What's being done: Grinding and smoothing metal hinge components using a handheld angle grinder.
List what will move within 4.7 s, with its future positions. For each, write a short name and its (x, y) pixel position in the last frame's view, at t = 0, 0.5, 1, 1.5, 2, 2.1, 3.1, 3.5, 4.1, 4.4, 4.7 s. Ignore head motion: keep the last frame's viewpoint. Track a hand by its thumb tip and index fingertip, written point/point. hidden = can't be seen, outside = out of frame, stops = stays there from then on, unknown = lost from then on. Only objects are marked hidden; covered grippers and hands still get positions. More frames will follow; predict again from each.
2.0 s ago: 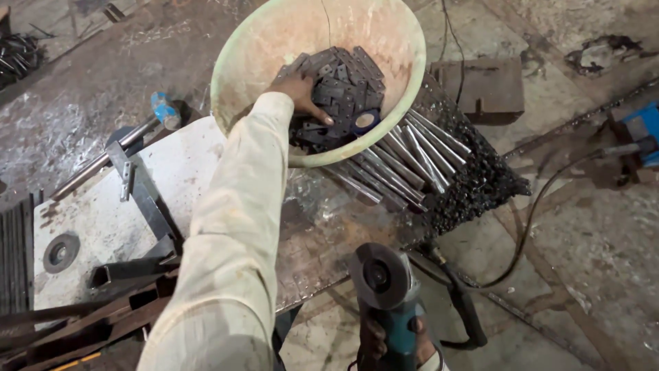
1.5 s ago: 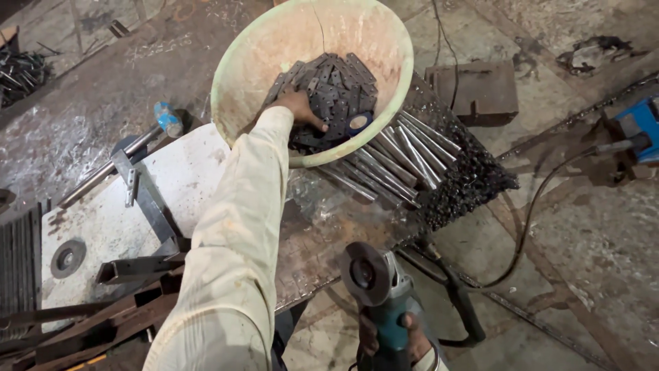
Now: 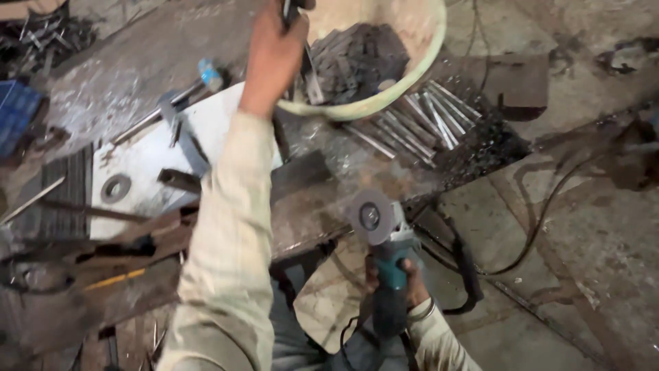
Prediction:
teal angle grinder: (389, 263) (398, 257) (398, 254) (405, 259) (349, 270) (337, 274) (297, 265) (311, 265) (291, 280) (289, 272) (294, 267)
handful of drilled metal hinge plates: (302, 52) (333, 177) (322, 187) stops
flat metal hinge plate with holes: hidden hidden hidden hidden (247, 253) (253, 246) (268, 252) (266, 249) (282, 244) (293, 242) (297, 239)
left hand: (300, 24)/(304, 9) (318, 191)/(322, 174) (299, 208)/(298, 197) (325, 204)/(322, 191) (254, 264)/(259, 253) (258, 259)/(265, 252) (261, 261)/(276, 265) (260, 262)/(273, 265) (276, 254)/(285, 247) (284, 253)/(293, 239) (289, 250)/(296, 236)
right hand: (405, 262)/(370, 258) (421, 260)/(382, 255) (423, 258)/(380, 245) (433, 274)/(386, 251) (352, 294)/(344, 249) (330, 291)/(334, 247) (295, 288)/(302, 244) (313, 293)/(317, 247) (291, 309)/(290, 260) (291, 302)/(285, 249) (293, 302)/(293, 252)

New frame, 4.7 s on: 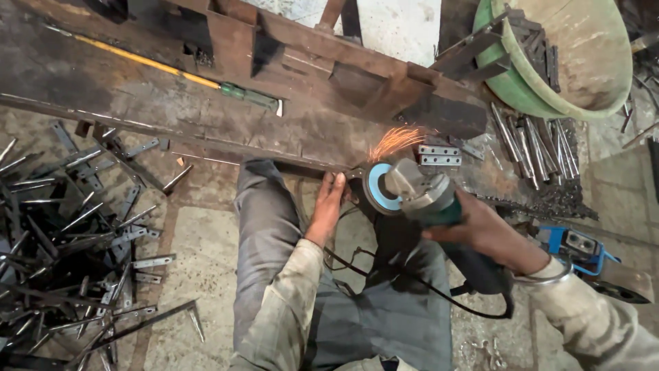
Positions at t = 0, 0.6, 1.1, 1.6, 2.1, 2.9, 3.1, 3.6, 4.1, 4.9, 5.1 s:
teal angle grinder: (438, 208) (447, 215) (444, 220) (430, 210) (430, 206) (421, 209) (427, 202) (442, 199) (430, 203) (454, 210) (445, 217)
flat metal hinge plate with holes: (350, 173) (352, 173) (339, 166) (349, 169) (349, 170) (341, 176) (341, 176) (346, 171) (346, 174) (345, 168) (347, 168)
left hand: (340, 177)/(342, 169) (343, 177)/(341, 165) (336, 180)/(335, 178) (337, 181)/(345, 187) (339, 182)/(339, 184) (336, 185)/(333, 179) (337, 183)/(334, 178) (338, 181)/(336, 179) (338, 183)/(335, 174) (339, 179)/(327, 182) (344, 180)/(336, 188)
right hand: (426, 237)/(425, 192) (437, 242)/(441, 197) (428, 248)/(445, 204) (413, 236)/(444, 194) (414, 231)/(434, 184) (405, 236)/(430, 180) (413, 227)/(412, 183) (426, 222)/(435, 182) (412, 231)/(425, 175) (434, 233)/(459, 187) (427, 243)/(445, 200)

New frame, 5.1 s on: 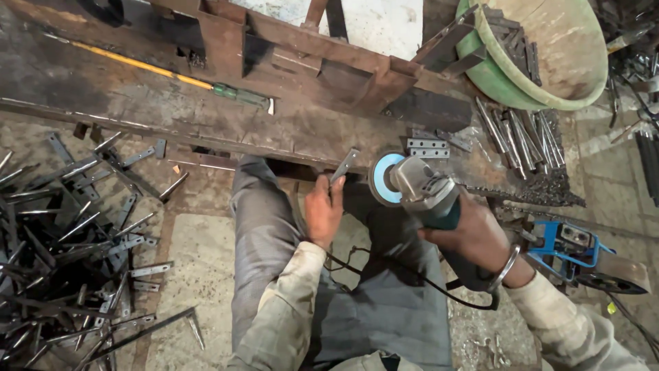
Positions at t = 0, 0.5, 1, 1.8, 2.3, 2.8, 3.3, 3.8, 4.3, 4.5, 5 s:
teal angle grinder: (439, 208) (421, 210) (418, 203) (439, 189) (420, 197) (437, 184) (411, 190) (437, 198) (430, 187) (436, 192) (431, 200)
left hand: (340, 179)/(332, 187) (334, 179)/(331, 176) (333, 181)/(331, 173) (336, 178)/(332, 174) (335, 177)/(331, 172) (339, 175)/(333, 183) (336, 175)/(339, 179) (336, 174)/(339, 173) (336, 174)/(335, 166) (335, 175)/(336, 176) (329, 174)/(332, 181)
right hand: (422, 234)/(438, 192) (408, 236)/(438, 194) (404, 229)/(430, 183) (429, 210)/(428, 185) (409, 225)/(419, 168) (418, 209)/(429, 164) (398, 215)/(423, 171) (423, 220)/(435, 175) (418, 217)/(413, 173) (423, 223)/(427, 180) (409, 220)/(447, 188)

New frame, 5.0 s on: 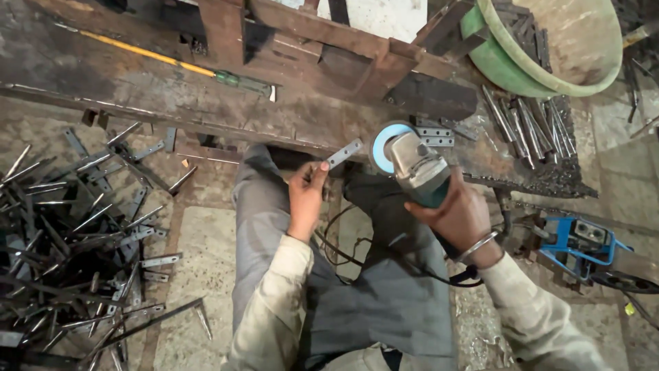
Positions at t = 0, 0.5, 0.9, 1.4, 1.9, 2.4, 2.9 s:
teal angle grinder: (427, 187) (422, 183) (419, 185) (426, 191) (418, 196) stops
flat metal hinge plate with holes: (343, 155) (351, 157) (351, 159) (354, 164) (346, 165) stops
left hand: (325, 165)/(329, 172) (335, 165)/(335, 172) (339, 163)/(332, 177) (339, 168)/(333, 177) (332, 164)/(334, 172) stops

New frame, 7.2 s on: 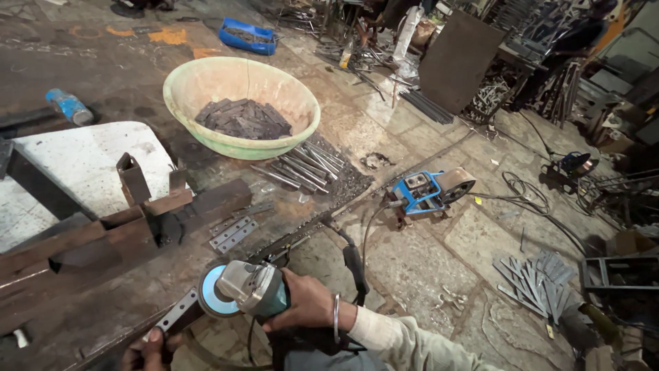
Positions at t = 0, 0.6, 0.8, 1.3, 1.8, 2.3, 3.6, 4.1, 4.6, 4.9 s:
teal angle grinder: (268, 293) (267, 292) (267, 291) (276, 287) (281, 287) (272, 291) (267, 293) (282, 275) (306, 280) (298, 276)
flat metal hinge plate with holes: hidden (168, 310) (170, 311) (185, 304) (186, 308) (181, 317) (186, 316) (188, 312) (170, 315) (183, 313)
right hand: (268, 330)/(278, 275) (267, 326)/(278, 276) (267, 326)/(276, 274) (276, 324)/(284, 271) (283, 318)/(283, 266) (272, 324)/(279, 268) (270, 327)/(273, 271) (286, 308)/(287, 255) (303, 281)/(294, 275) (315, 267)/(280, 276)

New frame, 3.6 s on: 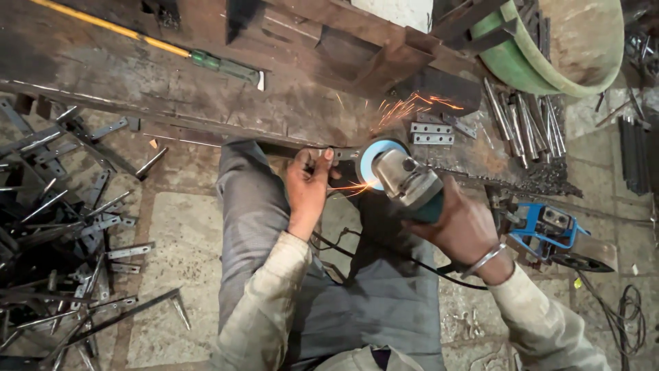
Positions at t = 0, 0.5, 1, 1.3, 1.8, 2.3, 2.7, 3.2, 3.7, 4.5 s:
teal angle grinder: (422, 198) (437, 195) (446, 215) (441, 206) (432, 212) (435, 212) (433, 213) (433, 214) (430, 213) (427, 212)
flat metal hinge plate with holes: (345, 156) (348, 154) (349, 147) (374, 156) (436, 185) (442, 189) (448, 192) (443, 190) (442, 183) (412, 169)
left hand: (329, 151)/(327, 159) (326, 151)/(326, 160) (317, 150)/(322, 149) (343, 150)/(350, 150) (411, 170)/(414, 165) (422, 175)/(423, 168) (428, 180)/(427, 173) (425, 179)/(425, 171) (422, 181)/(419, 170) (393, 160)/(388, 156)
right hand: (403, 224)/(441, 186) (418, 222)/(455, 184) (450, 215)/(435, 201) (464, 213)/(423, 192) (454, 221)/(413, 198) (457, 222)/(415, 198) (455, 223)/(415, 199) (454, 223)/(414, 199) (452, 223)/(411, 199) (449, 221)/(407, 198)

